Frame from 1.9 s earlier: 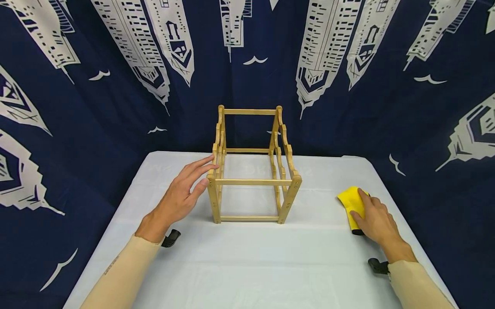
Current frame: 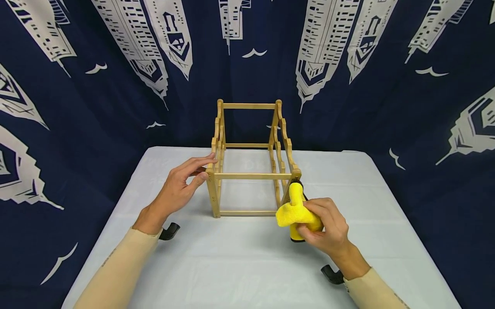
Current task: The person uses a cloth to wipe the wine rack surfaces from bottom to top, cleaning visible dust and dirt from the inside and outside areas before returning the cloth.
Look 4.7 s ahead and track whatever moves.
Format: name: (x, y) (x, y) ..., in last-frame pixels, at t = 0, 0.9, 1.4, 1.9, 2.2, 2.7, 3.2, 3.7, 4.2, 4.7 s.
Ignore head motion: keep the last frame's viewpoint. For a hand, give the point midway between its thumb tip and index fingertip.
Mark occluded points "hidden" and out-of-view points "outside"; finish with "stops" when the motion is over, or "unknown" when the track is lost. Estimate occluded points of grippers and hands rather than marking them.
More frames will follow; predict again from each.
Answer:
yellow cleaning cloth with black trim: (298, 214) (287, 208) (294, 205) (295, 204) (286, 206) (313, 201) (306, 184) (301, 182) (298, 200) (292, 216)
left hand: (217, 168) (221, 170) (222, 172) (224, 174) (225, 173) (223, 174) (224, 173) (227, 178) stops
right hand: (308, 211) (297, 204) (304, 200) (304, 200) (294, 203) (326, 199) (317, 180) (307, 174) (304, 193) (299, 207)

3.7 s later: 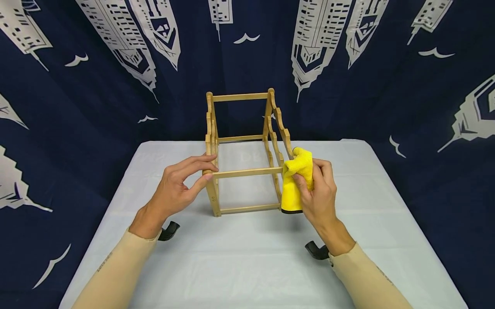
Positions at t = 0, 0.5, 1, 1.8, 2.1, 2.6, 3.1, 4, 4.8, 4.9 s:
yellow cleaning cloth with black trim: (295, 179) (294, 197) (288, 212) (288, 210) (290, 205) (300, 177) (291, 202) (288, 214) (295, 190) (298, 182)
right hand: (304, 167) (302, 187) (296, 201) (294, 202) (299, 195) (309, 170) (299, 194) (292, 208) (306, 182) (307, 177)

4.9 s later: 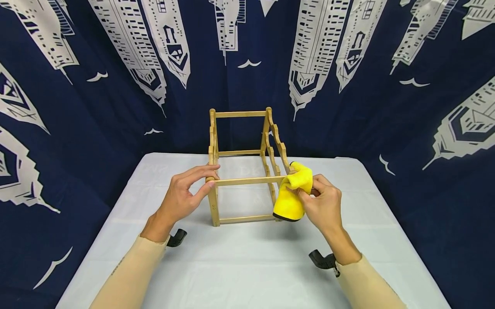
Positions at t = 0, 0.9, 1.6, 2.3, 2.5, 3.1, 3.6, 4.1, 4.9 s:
yellow cleaning cloth with black trim: (293, 191) (291, 186) (243, 216) (232, 226) (233, 226) (237, 224) (250, 223) (242, 224) (234, 225)
right hand: (302, 186) (301, 180) (250, 212) (228, 221) (229, 221) (238, 222) (255, 221) (244, 222) (233, 224)

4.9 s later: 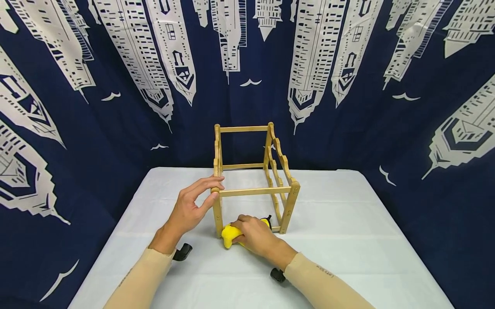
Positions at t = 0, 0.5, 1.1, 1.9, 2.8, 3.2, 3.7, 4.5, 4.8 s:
yellow cleaning cloth with black trim: (237, 235) (254, 233) (243, 235) (237, 232) (250, 218) (249, 212) (242, 187) (237, 195) (246, 194)
right hand: (237, 234) (258, 232) (245, 232) (239, 227) (254, 211) (256, 206) (247, 184) (236, 188) (248, 189)

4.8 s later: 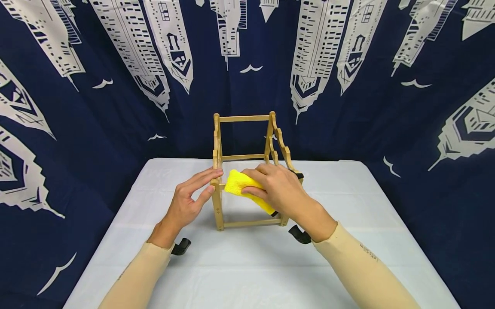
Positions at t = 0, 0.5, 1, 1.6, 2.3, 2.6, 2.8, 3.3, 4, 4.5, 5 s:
yellow cleaning cloth with black trim: (247, 188) (273, 186) (252, 186) (232, 188) (256, 186) (267, 186) (265, 187) (234, 188) (231, 187) (222, 196) (217, 227)
right hand: (248, 183) (279, 183) (257, 184) (230, 184) (258, 184) (268, 184) (266, 184) (236, 185) (232, 190) (222, 198) (220, 211)

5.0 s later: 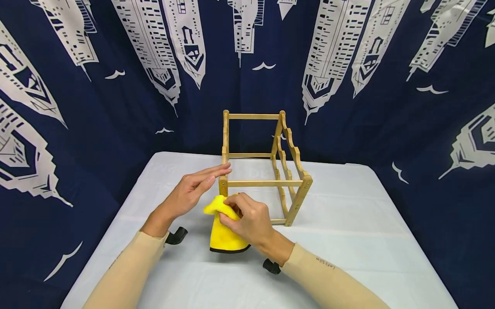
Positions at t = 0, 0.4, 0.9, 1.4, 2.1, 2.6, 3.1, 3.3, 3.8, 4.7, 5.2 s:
yellow cleaning cloth with black trim: (225, 225) (227, 241) (228, 236) (226, 215) (227, 217) (231, 238) (231, 237) (231, 236) (227, 222) (236, 221) (238, 231)
right hand: (229, 209) (230, 224) (232, 220) (236, 199) (234, 202) (235, 222) (235, 223) (235, 221) (234, 206) (239, 204) (239, 215)

